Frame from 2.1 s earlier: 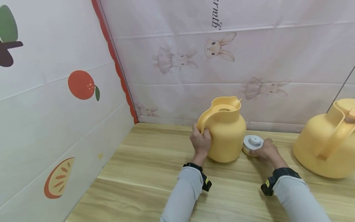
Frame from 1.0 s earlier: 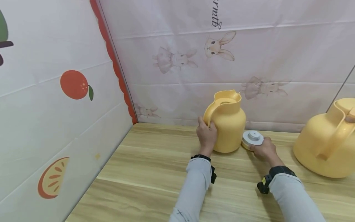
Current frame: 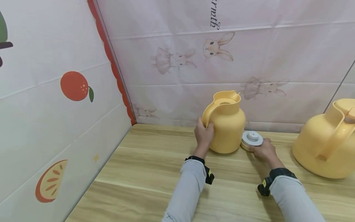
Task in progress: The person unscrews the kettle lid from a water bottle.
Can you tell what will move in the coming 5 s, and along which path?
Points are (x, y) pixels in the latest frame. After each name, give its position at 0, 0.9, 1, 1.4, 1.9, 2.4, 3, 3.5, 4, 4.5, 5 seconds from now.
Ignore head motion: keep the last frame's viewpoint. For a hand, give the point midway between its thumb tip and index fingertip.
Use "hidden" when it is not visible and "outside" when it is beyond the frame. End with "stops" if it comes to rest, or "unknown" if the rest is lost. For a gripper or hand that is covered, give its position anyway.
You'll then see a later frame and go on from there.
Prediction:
left hand: (206, 123) (205, 136) (205, 137) (205, 144) (207, 152) (211, 156) (224, 162) (240, 172) (249, 174) (253, 175) (255, 172)
right hand: (253, 146) (254, 143) (254, 144) (251, 148) (250, 154) (253, 156) (266, 158) (283, 155) (304, 154) (327, 153) (329, 143)

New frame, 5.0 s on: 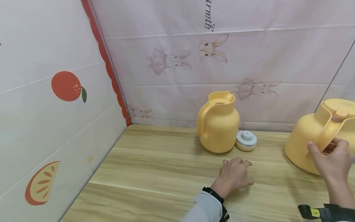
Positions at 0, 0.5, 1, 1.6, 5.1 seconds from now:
left hand: (249, 171) (251, 171) (254, 169) (254, 170) (213, 173)

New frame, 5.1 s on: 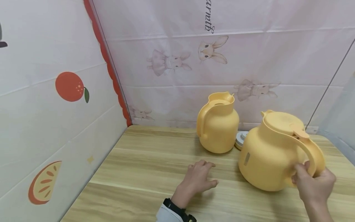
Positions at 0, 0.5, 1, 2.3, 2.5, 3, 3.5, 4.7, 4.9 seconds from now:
yellow kettle jug: hidden (263, 156) (255, 158) (229, 162) (225, 163) (221, 163) stops
yellow kettle lid with lever: hidden (271, 126) (262, 127) (232, 130) (227, 131) (223, 131) stops
left hand: (213, 173) (205, 176) (198, 176) (179, 180) (176, 179) (172, 180) (173, 181) (184, 167) (187, 163)

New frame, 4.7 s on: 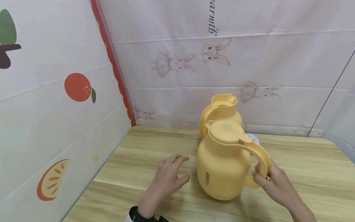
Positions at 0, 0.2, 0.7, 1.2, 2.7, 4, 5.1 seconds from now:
left hand: (187, 167) (190, 163) (196, 151) (207, 143) (231, 135) (240, 135) (240, 131)

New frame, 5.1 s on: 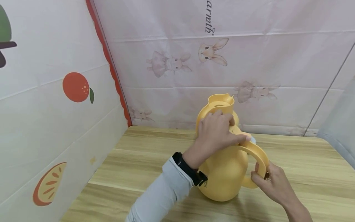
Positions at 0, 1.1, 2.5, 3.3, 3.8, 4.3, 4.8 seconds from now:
left hand: (237, 133) (231, 123) (205, 124) (232, 148) (247, 141) (234, 118) (219, 115)

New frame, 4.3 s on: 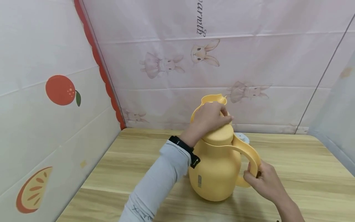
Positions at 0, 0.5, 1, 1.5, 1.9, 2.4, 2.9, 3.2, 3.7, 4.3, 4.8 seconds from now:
left hand: (226, 118) (211, 115) (205, 116) (195, 127) (194, 136) (195, 137) (199, 138) (205, 135) (218, 133) (228, 132) (228, 132)

